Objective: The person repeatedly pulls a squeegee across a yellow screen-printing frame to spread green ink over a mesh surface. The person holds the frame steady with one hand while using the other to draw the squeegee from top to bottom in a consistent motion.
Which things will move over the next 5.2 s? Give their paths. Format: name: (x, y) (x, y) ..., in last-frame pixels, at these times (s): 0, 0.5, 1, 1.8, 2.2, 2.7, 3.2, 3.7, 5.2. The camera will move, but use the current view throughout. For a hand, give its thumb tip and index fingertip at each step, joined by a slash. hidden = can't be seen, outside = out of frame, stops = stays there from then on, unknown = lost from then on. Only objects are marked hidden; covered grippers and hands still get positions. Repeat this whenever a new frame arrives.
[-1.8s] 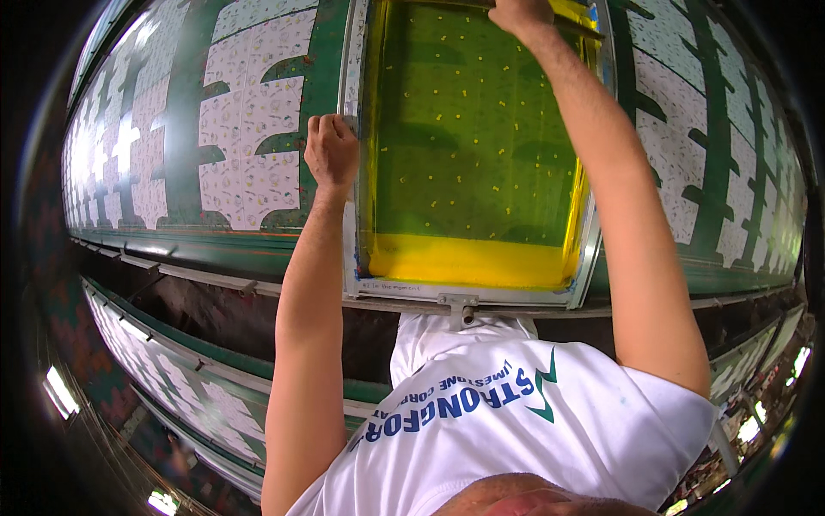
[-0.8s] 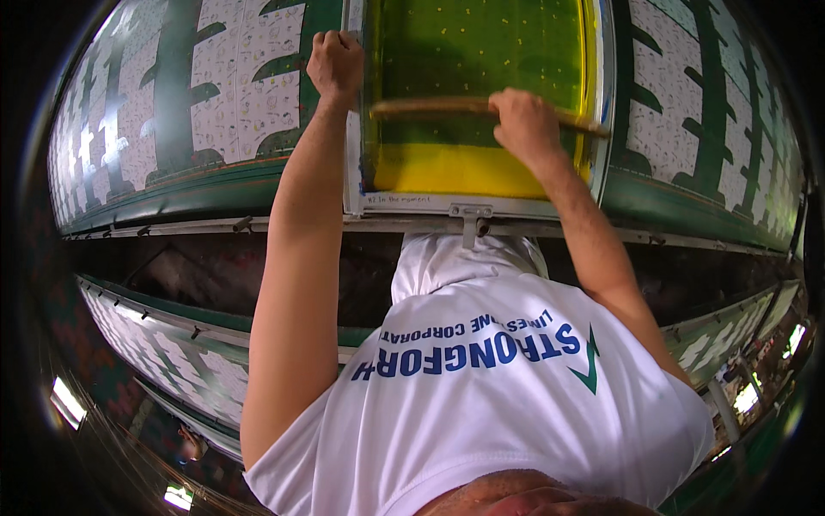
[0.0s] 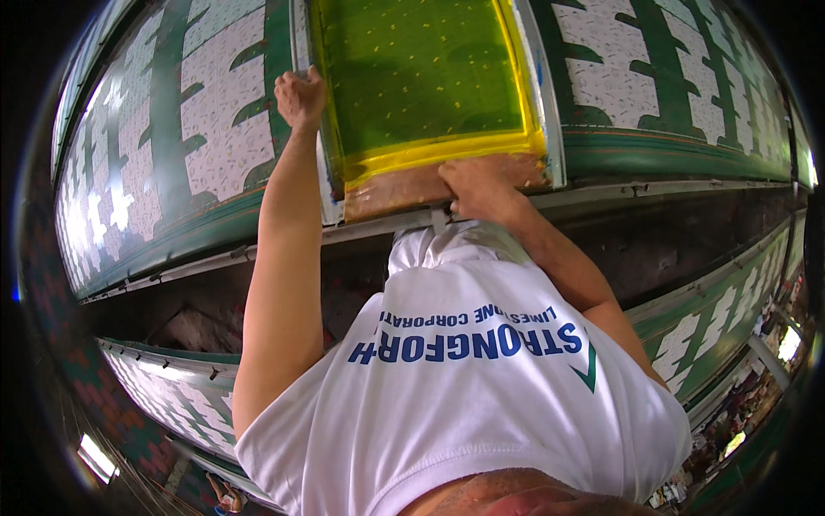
screen-printing frame with yellow-green mesh: (423, 71) (413, 72) (422, 55) (556, 42) (600, 55) (603, 63) (589, 55) (595, 50) (594, 61)
wooden squeegee: (446, 184) (444, 188) (444, 188) (580, 160) (621, 168) (623, 168) (617, 153) (609, 96) (608, 77)
left hand: (314, 69)/(296, 79) (305, 73)/(289, 83) (309, 74)/(288, 84) (433, 24)/(406, 28) (508, 33)/(481, 32) (507, 41)/(481, 42) (511, 36)/(494, 43) (512, 38)/(503, 45) (510, 41)/(502, 44)
right hand: (460, 198)/(452, 181) (569, 133)/(569, 127) (535, 120)/(550, 101) (641, 109)/(647, 99) (664, 125)/(668, 114) (661, 137)/(670, 116) (641, 166)/(633, 149) (623, 103)/(617, 92) (621, 80)/(611, 73)

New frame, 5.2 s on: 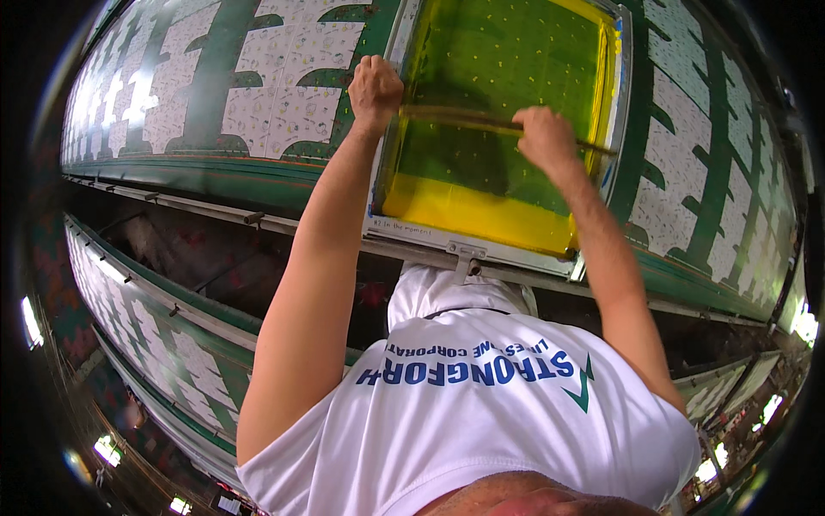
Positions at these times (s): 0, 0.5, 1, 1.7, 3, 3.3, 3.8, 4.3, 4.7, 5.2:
screen-printing frame with yellow-green mesh: (503, 103) (504, 99) (505, 95) (508, 98) (662, 169) (664, 170) (653, 166) (662, 177) stops
wooden squeegee: (508, 125) (493, 199) (477, 235) (468, 237) (618, 275) (621, 276) (616, 273) (635, 279) (641, 270) (668, 149)
left hand: (387, 66)/(382, 68) (407, 63)/(388, 64) (404, 66)/(381, 64) (394, 67)/(372, 67) (593, 123)/(573, 114) (596, 128)/(578, 120) (605, 135)/(587, 129) (615, 134)/(599, 129) (607, 135)/(603, 128) (603, 138)/(601, 133)
right hand: (528, 133)/(519, 123) (515, 214)/(507, 202) (497, 262)/(495, 229) (574, 214)/(598, 201) (679, 256)/(689, 244) (679, 256)/(689, 246) (683, 269)/(687, 261) (645, 301)/(645, 278) (650, 281)/(652, 262) (678, 161)/(674, 148)

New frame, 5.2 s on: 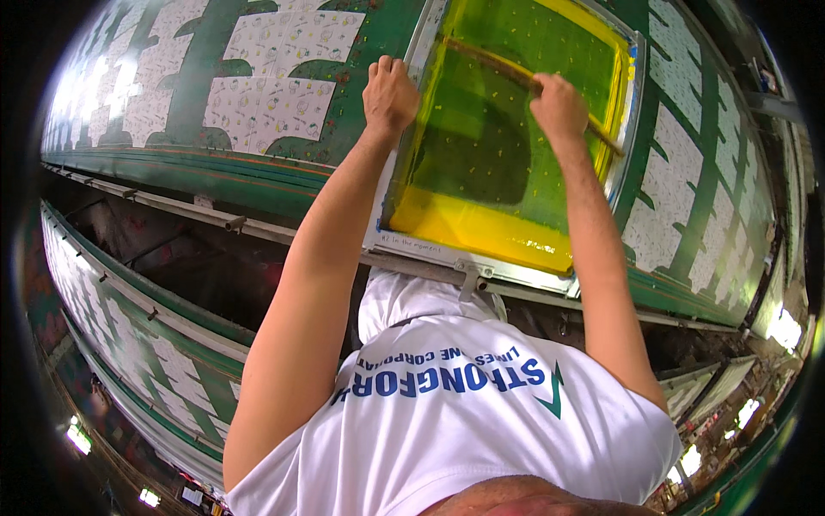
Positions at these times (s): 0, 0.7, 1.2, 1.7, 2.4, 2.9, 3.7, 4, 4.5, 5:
screen-printing frame with yellow-green mesh: (513, 123) (508, 116) (508, 136) (516, 130) (516, 144) (521, 134) (521, 121) (522, 122) (521, 127) (579, 125)
wooden squeegee: (534, 85) outside (535, 70) (492, 222) (468, 246) (487, 257) (487, 257) (487, 257) (486, 262) (542, 273)
left hand: (404, 77)/(403, 72) (395, 77)/(395, 73) (398, 74)/(396, 71) (406, 78)/(401, 73) (376, 157)/(378, 156) (371, 190)/(372, 186) (367, 176)/(361, 168) (395, 113)/(379, 107) (405, 101)/(379, 97) (447, 84)/(416, 71)
right hand: (544, 95)/(537, 79) (562, 1)/outside (546, 76)/(535, 59) (507, 233)/(498, 218) (487, 273)/(488, 237) (510, 233)/(499, 224) (598, 205)/(610, 186) (586, 216)/(604, 200) (585, 225)/(602, 213) (629, 234)/(646, 220)

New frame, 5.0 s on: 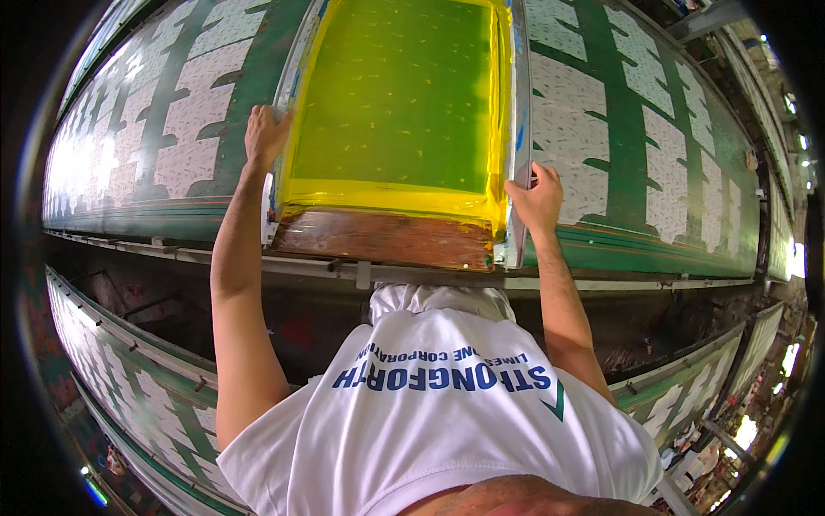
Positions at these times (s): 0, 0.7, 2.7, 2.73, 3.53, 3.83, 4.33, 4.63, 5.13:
screen-printing frame with yellow-green mesh: (400, 97) (548, 139) (549, 150) (549, 149) (544, 146) (541, 146) (537, 145) (538, 153) (543, 157)
wooden squeegee: (384, 240) (549, 262) (566, 79) (566, 73) (579, 51) (576, 49) (581, 55) (590, 99) (593, 185)
left hand: (291, 113)/(273, 113) (456, 140)/(434, 135) (461, 150)/(456, 136) (462, 149)/(458, 133) (459, 150)/(459, 134) (455, 153)/(457, 135) (457, 151)/(460, 133) (462, 145)/(460, 129) (459, 138)/(460, 124)
right hand: (512, 183)/(534, 164) (611, 216)/(622, 203) (559, 87)/(552, 78) (557, 76)/(551, 68) (560, 50)/(556, 44) (559, 44)/(556, 39) (559, 52)/(560, 49) (572, 96)/(575, 96) (581, 183)/(583, 182)

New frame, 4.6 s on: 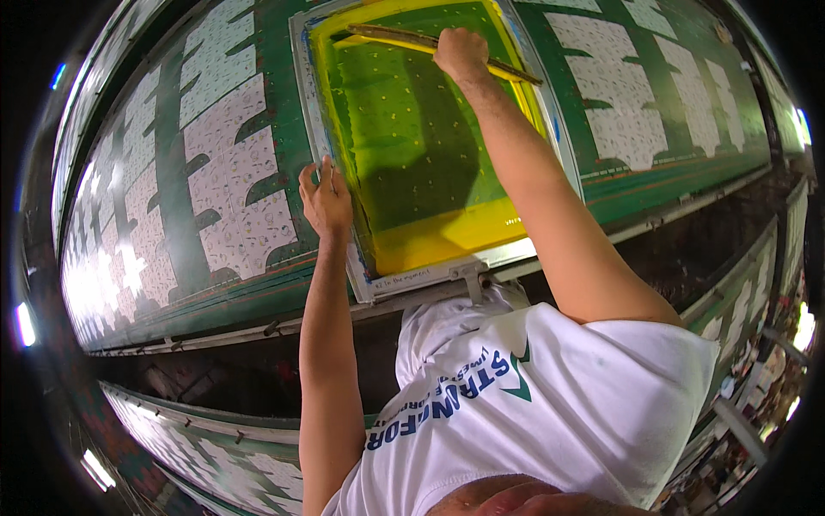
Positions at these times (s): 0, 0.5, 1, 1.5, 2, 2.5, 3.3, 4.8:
screen-printing frame with yellow-green mesh: (425, 135) (434, 137) (437, 124) (431, 118) (426, 119) (433, 134) (441, 137) (439, 129)
wooden squeegee: (442, 48) (486, 139) (475, 225) (425, 78) (401, 8) (398, 45) (471, 220) (465, 256)
left hand: (335, 173)/(327, 158) (331, 167)/(328, 151) (328, 157)/(325, 152) (324, 162)/(316, 156) (320, 168)/(315, 166) (318, 164)/(316, 165) (323, 150)/(316, 151) (321, 159)/(301, 163)
right hand: (443, 49)/(448, 47) (487, 147)/(492, 144) (488, 234)/(475, 222) (441, 80)/(421, 72) (395, 8)/(392, 4) (408, 41)/(400, 44) (484, 229)/(473, 221) (545, 169)/(561, 146)

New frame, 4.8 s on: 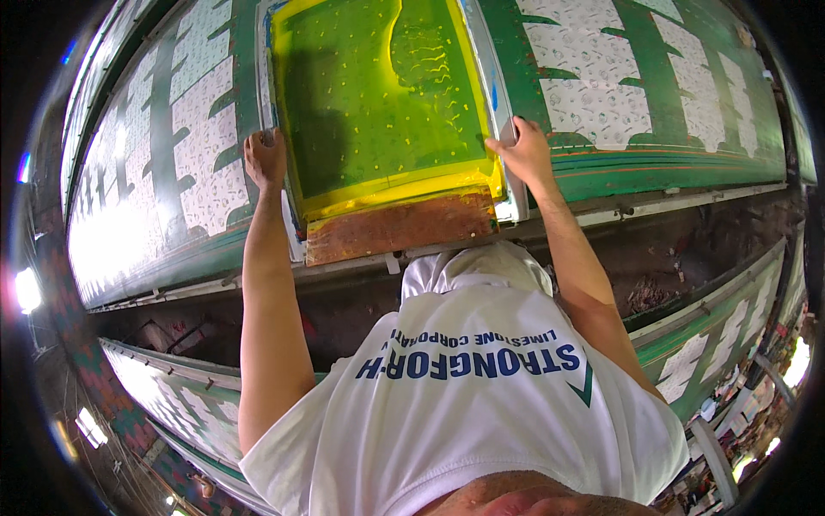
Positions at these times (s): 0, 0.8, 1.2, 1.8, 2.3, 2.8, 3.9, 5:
screen-printing frame with yellow-green mesh: (380, 101) (435, 72) (553, 70) (581, 72) (572, 72) (579, 83) (578, 78) (572, 75)
wooden squeegee: (401, 226) (445, 214) (572, 192) (594, 192) (595, 191) (601, 177) (578, 43) outside
left hand: (277, 131)/(262, 134) (301, 105)/(283, 111) (445, 73)/(417, 74) (488, 74)/(465, 77) (492, 75)/(467, 75) (495, 67)/(474, 73) (482, 77)/(477, 78) (480, 76)/(476, 79)
right hand: (493, 141)/(516, 118) (555, 125)/(569, 103) (641, 127)/(648, 112) (653, 135)/(661, 120) (630, 204)/(623, 178) (628, 181)/(617, 162) (589, 54)/(577, 39) outside

